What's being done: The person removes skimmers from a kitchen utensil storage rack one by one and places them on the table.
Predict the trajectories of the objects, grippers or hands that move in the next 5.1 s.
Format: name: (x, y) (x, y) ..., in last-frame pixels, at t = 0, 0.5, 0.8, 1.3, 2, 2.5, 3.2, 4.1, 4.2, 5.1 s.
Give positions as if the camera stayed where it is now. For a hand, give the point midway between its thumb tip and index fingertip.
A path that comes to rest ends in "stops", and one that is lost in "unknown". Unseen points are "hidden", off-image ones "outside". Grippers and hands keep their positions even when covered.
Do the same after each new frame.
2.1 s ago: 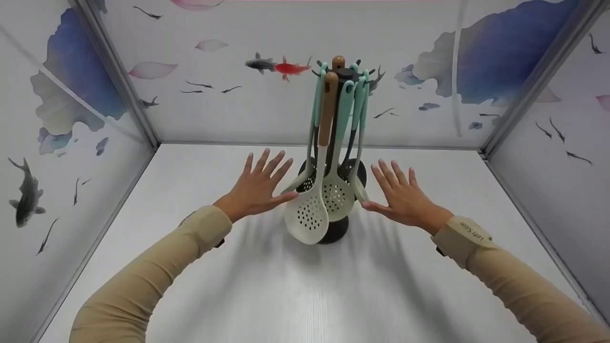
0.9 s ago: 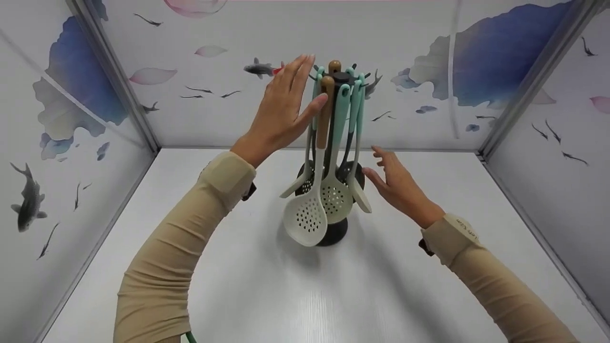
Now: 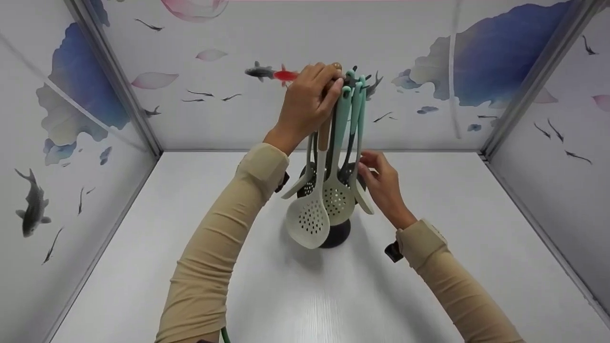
cream skimmer with teal handle: (358, 160) (357, 158) (356, 159) (359, 161) (375, 171) (370, 215) (365, 227) stops
right hand: (363, 161) (358, 161) (359, 161) (364, 160) (379, 174) (377, 209) (374, 223) (377, 201) (379, 195) (351, 156)

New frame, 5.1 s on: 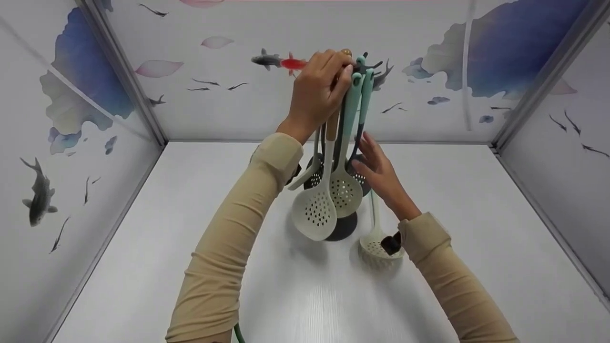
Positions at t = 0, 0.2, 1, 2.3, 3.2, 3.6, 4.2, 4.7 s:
black skimmer with teal handle: (356, 147) (358, 147) (375, 146) (386, 146) (395, 146) (410, 161) (417, 193) (422, 204)
right hand: (362, 148) (363, 147) (377, 152) (388, 148) (397, 150) (412, 166) (420, 193) (425, 202)

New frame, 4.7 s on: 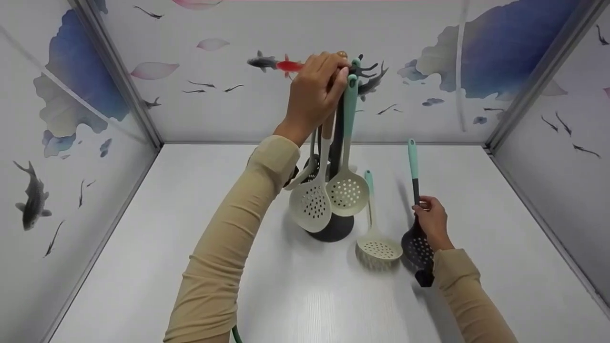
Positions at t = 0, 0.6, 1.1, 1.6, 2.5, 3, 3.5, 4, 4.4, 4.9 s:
black skimmer with teal handle: (417, 204) (409, 208) (406, 213) (406, 214) (415, 222) stops
cream skimmer with teal handle: (346, 157) (346, 157) (346, 157) (346, 157) (346, 157) (345, 160) (351, 163) (356, 165) stops
right hand: (420, 202) (411, 213) (404, 220) (405, 224) (376, 174) (351, 164) (355, 170) (361, 174) stops

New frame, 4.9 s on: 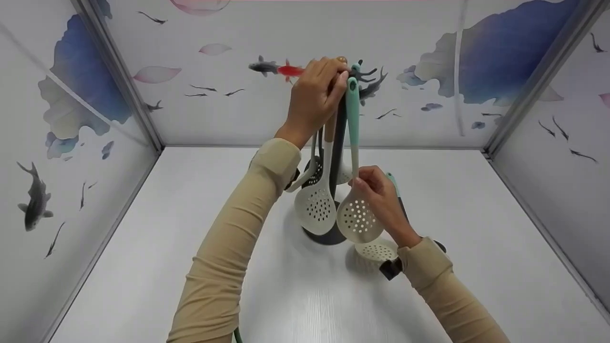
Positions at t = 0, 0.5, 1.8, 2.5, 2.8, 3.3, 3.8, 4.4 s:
cream skimmer with teal handle: (356, 169) (357, 168) (391, 170) (435, 195) (443, 208) (444, 218) (448, 218) (439, 219)
right hand: (359, 179) (361, 178) (393, 179) (435, 204) (444, 216) (449, 223) (454, 223) (443, 225)

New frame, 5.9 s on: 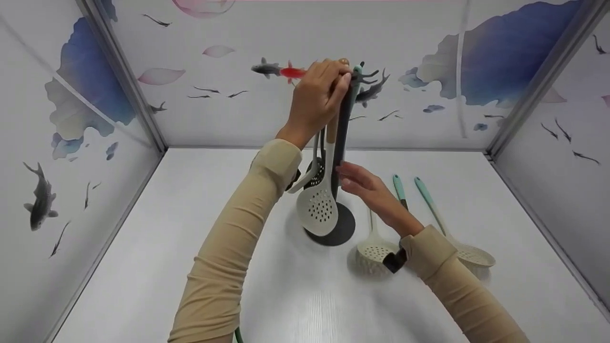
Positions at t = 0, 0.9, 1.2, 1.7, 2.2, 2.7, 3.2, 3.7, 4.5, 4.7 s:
white skimmer with wooden handle: (328, 169) (334, 176) (334, 177) (336, 176) (338, 176) (342, 176) (367, 171) (403, 170) (479, 179) (488, 183)
right hand: (346, 175) (337, 175) (337, 176) (339, 174) (340, 174) (345, 174) (369, 170) (405, 169) (479, 174) (490, 179)

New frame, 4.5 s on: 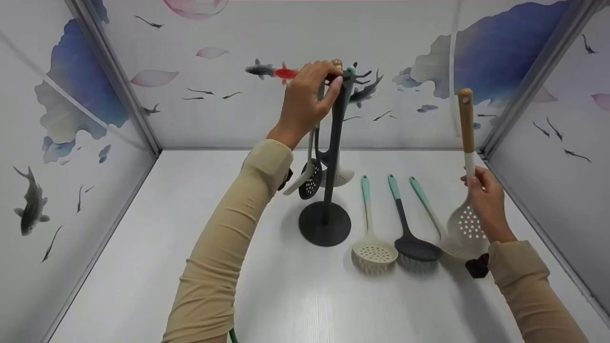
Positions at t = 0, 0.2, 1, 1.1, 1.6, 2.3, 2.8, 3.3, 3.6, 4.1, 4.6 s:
white skimmer with wooden handle: (472, 178) (480, 182) (517, 193) (517, 198) (504, 207) (479, 219) (476, 225) (523, 257) stops
right hand: (472, 173) (483, 178) (517, 188) (516, 194) (507, 207) (480, 222) (475, 228) (440, 181) (404, 141) (343, 124) (337, 122)

